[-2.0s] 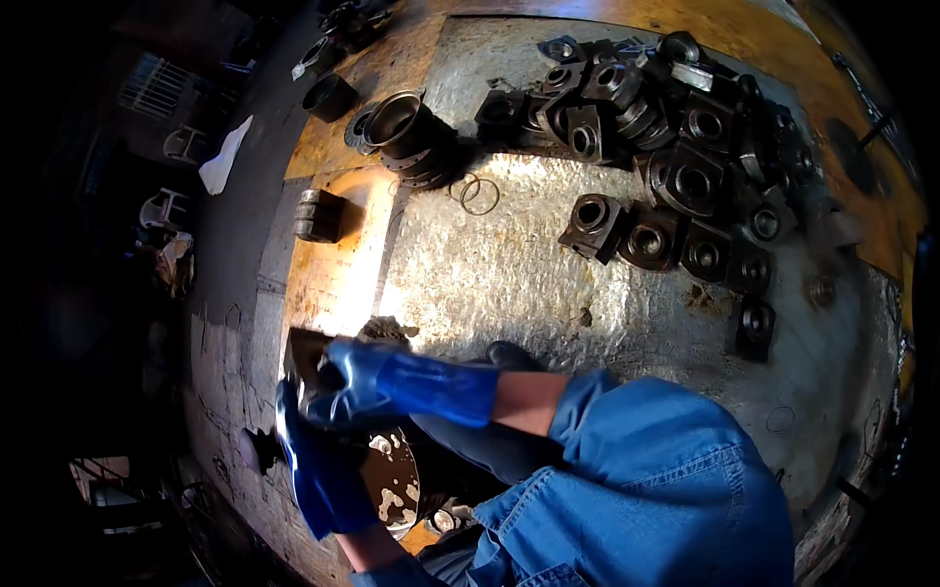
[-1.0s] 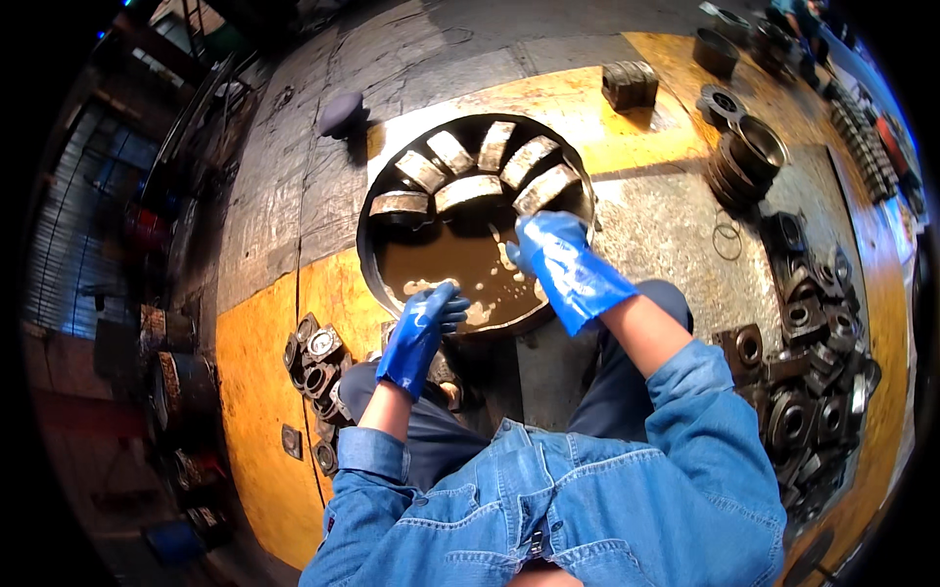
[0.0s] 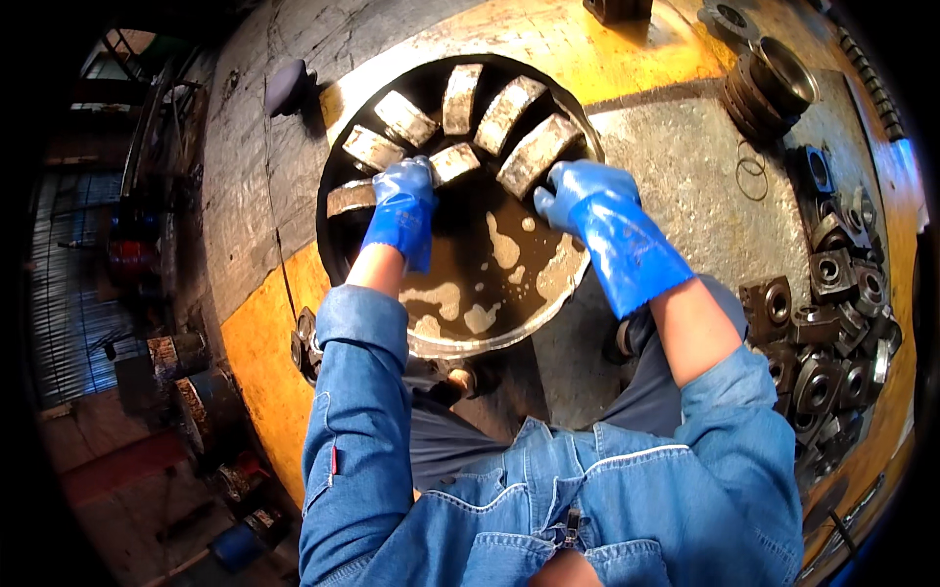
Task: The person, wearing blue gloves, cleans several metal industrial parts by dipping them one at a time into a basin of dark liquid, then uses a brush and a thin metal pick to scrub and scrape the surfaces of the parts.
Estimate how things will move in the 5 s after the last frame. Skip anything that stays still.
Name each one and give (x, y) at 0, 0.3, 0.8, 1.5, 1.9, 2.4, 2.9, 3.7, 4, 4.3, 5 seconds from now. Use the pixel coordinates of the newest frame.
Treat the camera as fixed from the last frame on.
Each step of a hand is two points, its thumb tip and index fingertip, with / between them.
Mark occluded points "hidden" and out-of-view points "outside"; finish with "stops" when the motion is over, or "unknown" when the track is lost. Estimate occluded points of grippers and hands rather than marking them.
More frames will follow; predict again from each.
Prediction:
metal bearing housing: (446, 167) (441, 185) (424, 240) (409, 261) (400, 266) (402, 260) (398, 263) stops
thin metal pick: hidden hidden hidden (469, 220) (466, 230) (489, 245) (473, 255) (478, 257) (478, 256) (469, 275) (471, 278)
left hand: (428, 186)/(419, 170) (442, 217)/(414, 202) (452, 263)/(419, 258) (430, 275)/(411, 283) (420, 277)/(400, 286) (423, 275)/(410, 281) (420, 279)/(408, 282) (418, 275)/(407, 283) (417, 275)/(406, 281) (414, 278)/(404, 286) (411, 256)/(401, 284)
right hand: (541, 195)/(565, 198) (582, 250)/(570, 235) (586, 309)/(576, 291) (495, 209)/(499, 204) (491, 212)/(492, 204) (499, 260)/(500, 252) (499, 261)/(503, 257) (505, 269)/(508, 263) (506, 269)/(507, 265) (507, 286)/(503, 277) (508, 284)/(510, 277)

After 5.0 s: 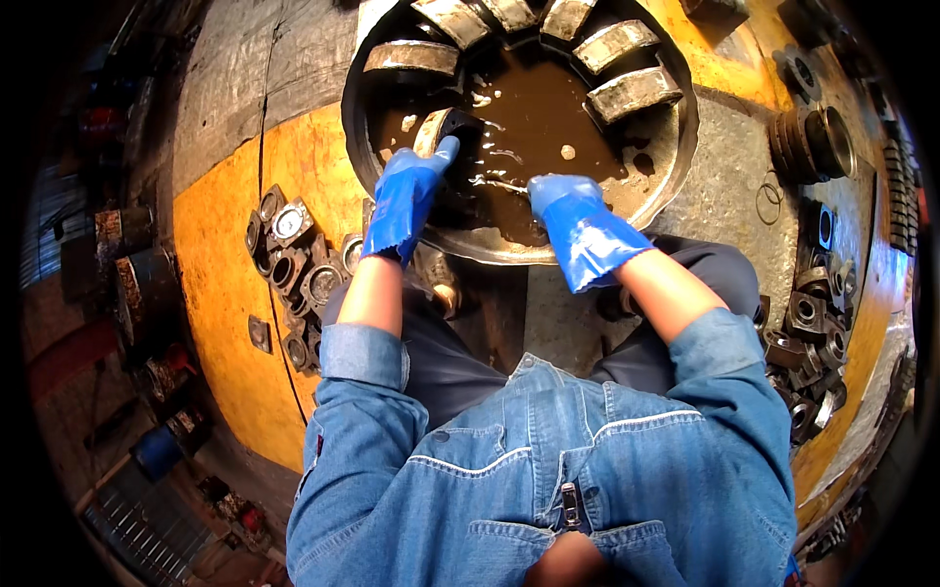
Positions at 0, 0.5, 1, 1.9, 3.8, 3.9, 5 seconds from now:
metal bearing housing: (444, 142) (446, 150) (447, 142) (435, 144) stops
thin metal pick: (507, 186) (507, 188) (603, 219) hidden hidden hidden hidden
brush with red-tipped handle: hidden hidden hidden hidden (491, 110) (459, 127) (458, 143)
left hand: (455, 142)/(421, 171) (425, 153)/(427, 137) (436, 138)/(443, 126) (424, 139)/(439, 154) (396, 134)/(417, 163) (398, 135)/(418, 164) (395, 134)/(416, 173)
right hand: (549, 206)/(547, 199) (550, 207)/(544, 197) (615, 228)/(628, 229) (638, 137)/(639, 138) (476, 114)/(476, 120) (461, 124)/(456, 122) (464, 130)/(454, 142)

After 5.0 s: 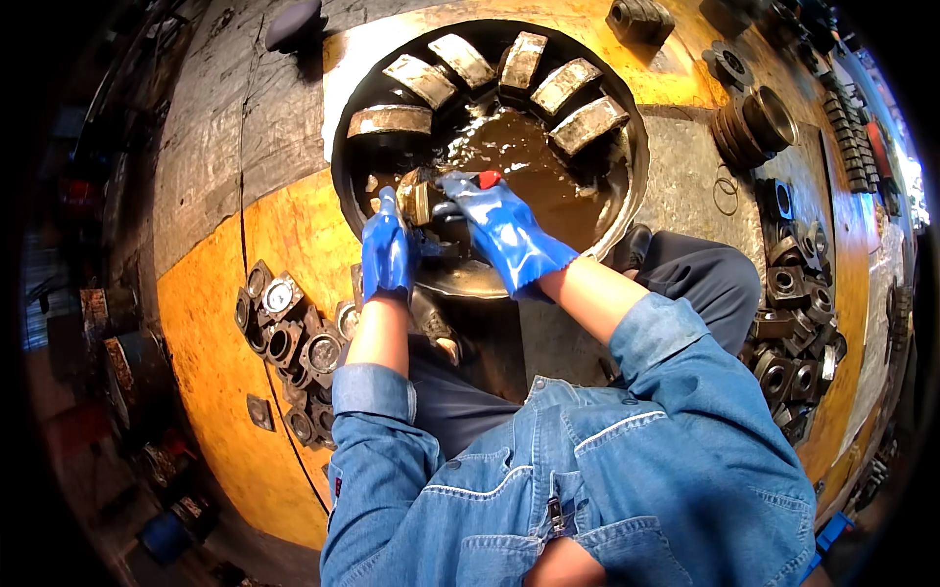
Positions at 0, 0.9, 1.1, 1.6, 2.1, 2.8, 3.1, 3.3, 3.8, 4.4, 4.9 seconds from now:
brush with red-tipped handle: (445, 194) (456, 174) (446, 206) (503, 207) (456, 184) (486, 175) (496, 184) (508, 213) (466, 202) (438, 186) (435, 213)
left hand: (386, 192)/(408, 228) (401, 193)/(404, 206) (391, 190)/(411, 203) (399, 188)/(407, 198) (396, 208)/(394, 191) (402, 190)/(409, 211) (401, 192)/(404, 209) (407, 204)/(407, 194) (392, 210)/(389, 199) (384, 239)/(379, 200) (399, 210)/(396, 195)
right hand: (449, 181)/(441, 193) (478, 164)/(460, 161) (450, 193)/(441, 206) (494, 205)/(496, 217) (464, 168)/(442, 179) (482, 177)/(482, 185) (486, 182)/(487, 188) (488, 210)/(487, 214) (489, 188)/(476, 193) (431, 196)/(433, 200) (458, 252)/(458, 244)

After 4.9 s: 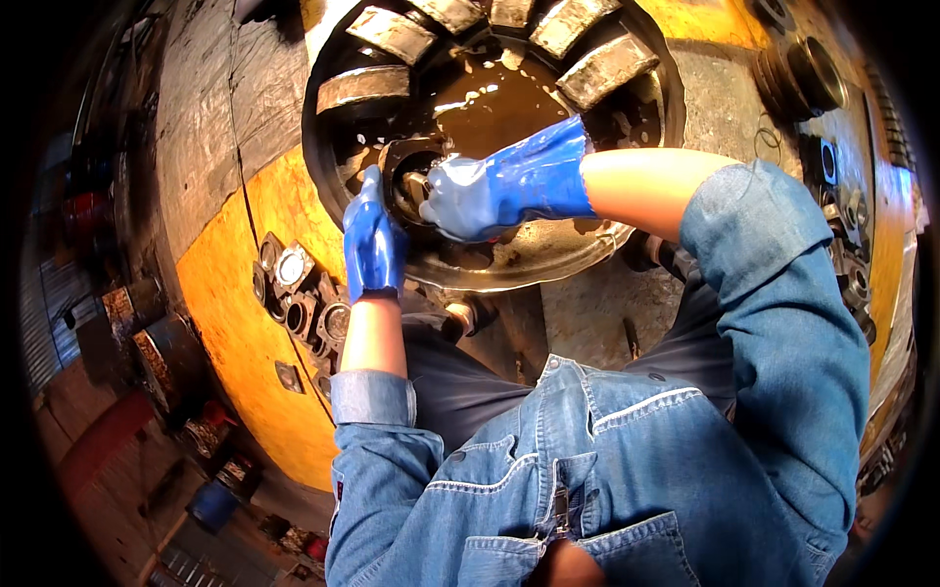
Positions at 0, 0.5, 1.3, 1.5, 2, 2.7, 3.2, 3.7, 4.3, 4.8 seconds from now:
brush with red-tipped handle: (427, 185) (422, 210) (446, 177) (441, 168) (436, 195) (417, 196) (447, 164) (434, 154) (428, 184) (418, 209)
left hand: (382, 191)/(379, 171) (382, 168)/(409, 172) (389, 198)/(384, 165) (390, 174)/(400, 167) (389, 166)/(408, 172) (390, 148)/(409, 156) (375, 148)/(396, 155) (379, 151)/(393, 153) (387, 148)/(406, 155) (390, 150)/(409, 157)
right hand: (457, 228)/(458, 216) (456, 215)/(446, 205) (465, 155)/(445, 161) (446, 173)/(429, 174) (459, 210)/(458, 200) (434, 212)/(438, 200) (447, 162)/(444, 152) (440, 177)/(432, 151) (444, 220)/(446, 208) (439, 221)/(433, 203)

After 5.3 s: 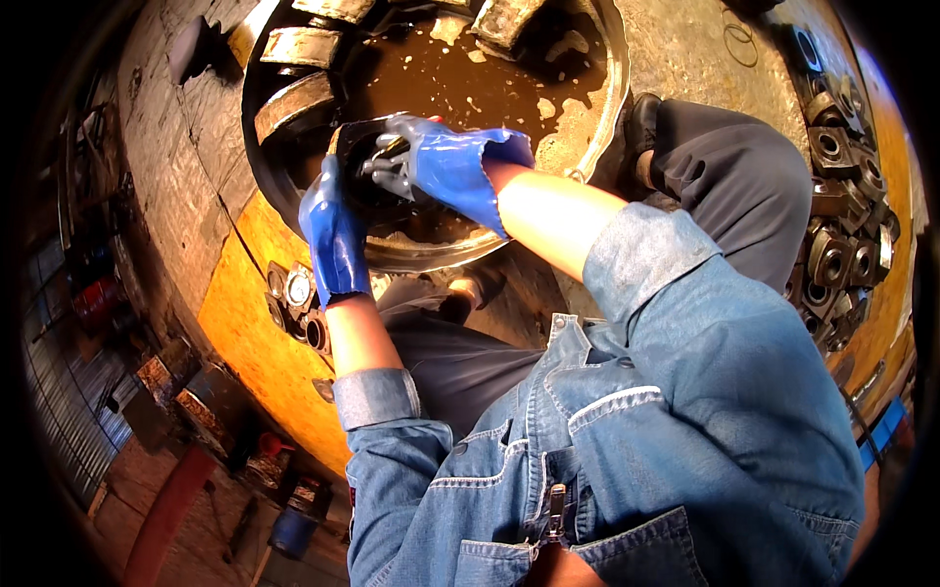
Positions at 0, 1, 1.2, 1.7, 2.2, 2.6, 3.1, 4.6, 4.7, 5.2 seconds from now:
brush with red-tipped handle: (395, 144) (388, 170) (372, 170) (362, 172) (392, 147) (361, 180) (395, 190) (388, 144) (385, 136) (421, 143)
left hand: (328, 155)/(353, 154) (329, 155)/(354, 152) (330, 157)/(354, 155) (332, 155)/(354, 154) (329, 153)/(355, 152) (329, 158)/(352, 157) (333, 155)/(354, 154) (363, 146)/(361, 150) (369, 144)/(364, 150) (374, 145)/(369, 150)
right hand: (395, 122)/(384, 135) (409, 199)/(411, 186) (394, 196)/(395, 187) (375, 190)/(381, 184) (403, 125)/(384, 141) (388, 196)/(388, 188) (397, 197)/(400, 181) (378, 163)/(393, 169) (372, 162)/(390, 165) (421, 144)/(419, 131)

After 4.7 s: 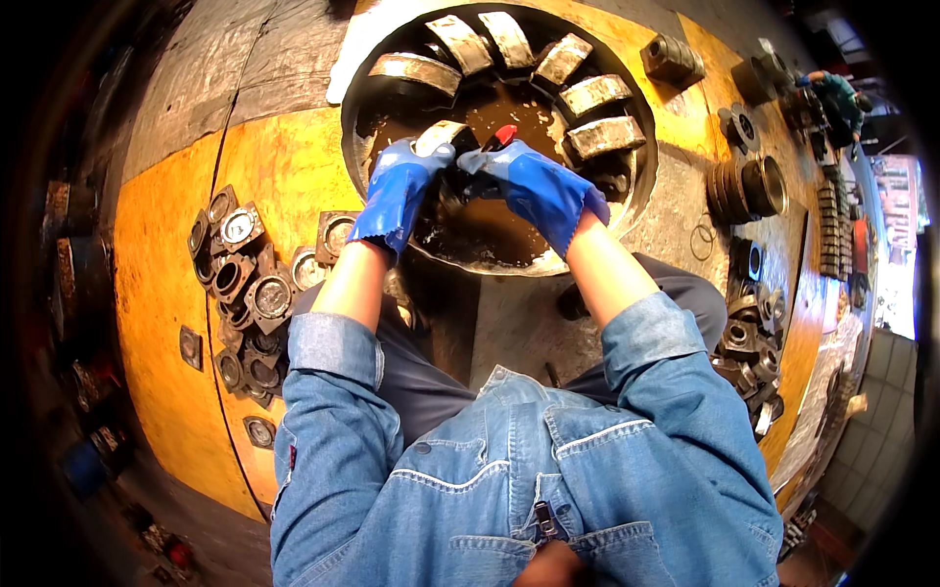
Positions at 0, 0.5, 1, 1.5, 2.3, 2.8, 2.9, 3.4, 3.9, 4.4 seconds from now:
metal bearing housing: (442, 151) (441, 148) (444, 150) (449, 144) (466, 157) (509, 190) (505, 191) (503, 191) (483, 198) (483, 198)
brush with red-tipped handle: (483, 151) (466, 178) (471, 170) (489, 166) (523, 196) (573, 188) (562, 189) (560, 185) (569, 178) (555, 178)
left hand: (445, 148)/(426, 151) (448, 152)/(428, 154) (450, 153)/(427, 151) (454, 150)/(431, 152) (462, 178)/(438, 153) (480, 194)/(483, 171) (478, 193)/(480, 175) (487, 171)/(467, 143) (457, 143)/(460, 140) (449, 141)/(456, 146)
right hand: (465, 159)/(461, 173) (469, 179)/(469, 169) (456, 182)/(458, 182) (477, 172)/(476, 163) (524, 181)/(511, 187) (576, 171)/(568, 171) (570, 175)/(562, 176) (543, 178)/(539, 197) (558, 185)/(555, 169) (547, 183)/(541, 185)

